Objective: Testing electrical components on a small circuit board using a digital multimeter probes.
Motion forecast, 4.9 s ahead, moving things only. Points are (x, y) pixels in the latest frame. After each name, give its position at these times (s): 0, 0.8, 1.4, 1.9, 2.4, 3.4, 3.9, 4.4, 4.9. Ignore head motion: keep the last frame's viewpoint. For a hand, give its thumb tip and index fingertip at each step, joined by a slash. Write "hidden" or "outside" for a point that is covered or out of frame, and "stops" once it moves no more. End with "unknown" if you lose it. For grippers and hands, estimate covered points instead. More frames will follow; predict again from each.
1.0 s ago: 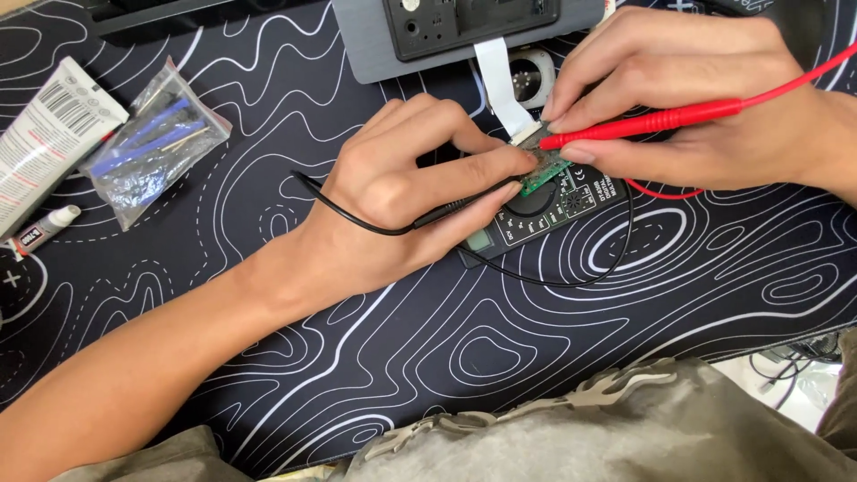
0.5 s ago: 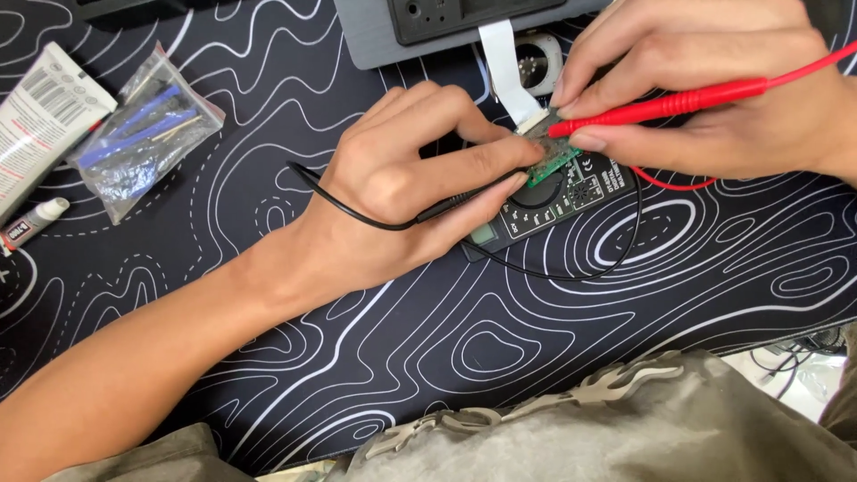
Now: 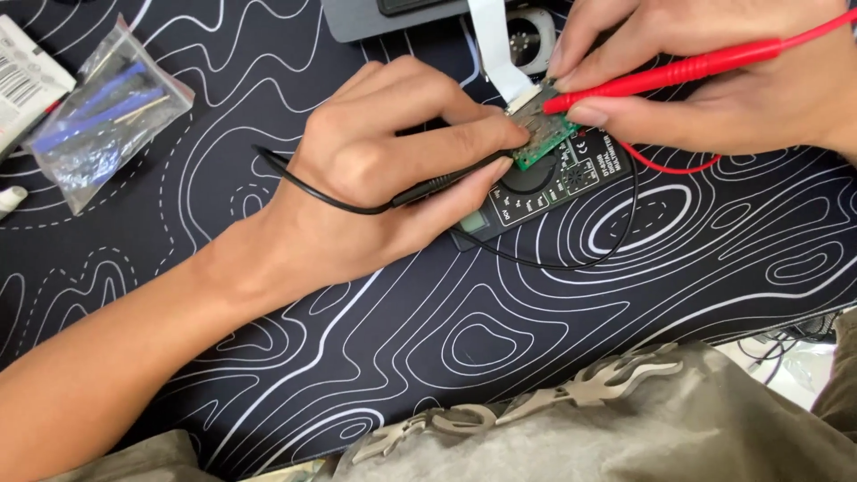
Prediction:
red multimeter probe: (663, 76) (658, 65) (653, 45) (652, 48) (655, 75) (670, 67) (653, 84) (663, 70) (666, 50)
black multimeter probe: (442, 182) (450, 180) (454, 178) (460, 178) (455, 179) (449, 166) (459, 156) (447, 145) (451, 144)
left hand: (505, 156)/(525, 131) (510, 152)/(534, 125) (514, 150)/(540, 122) (521, 146)/(546, 119) (517, 153)/(534, 126) (512, 141)/(519, 118) (517, 142)/(533, 109) (514, 138)/(523, 114) (518, 147)/(530, 111)
right hand: (573, 109)/(569, 87) (571, 103)/(571, 73) (570, 92)/(562, 73) (567, 95)/(561, 73) (562, 107)/(564, 89) (576, 110)/(574, 86) (566, 128)/(566, 98) (574, 116)/(571, 89) (576, 98)/(572, 76)

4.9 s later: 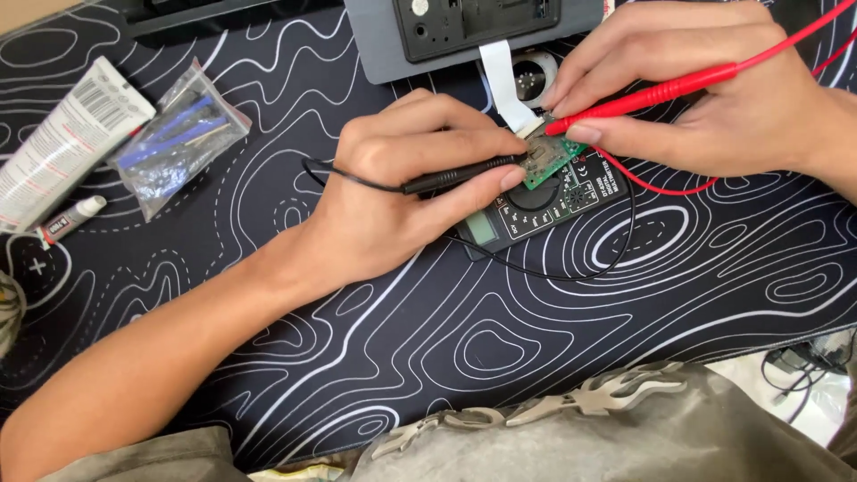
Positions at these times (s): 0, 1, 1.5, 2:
black multimeter probe: (459, 173) (461, 191) stops

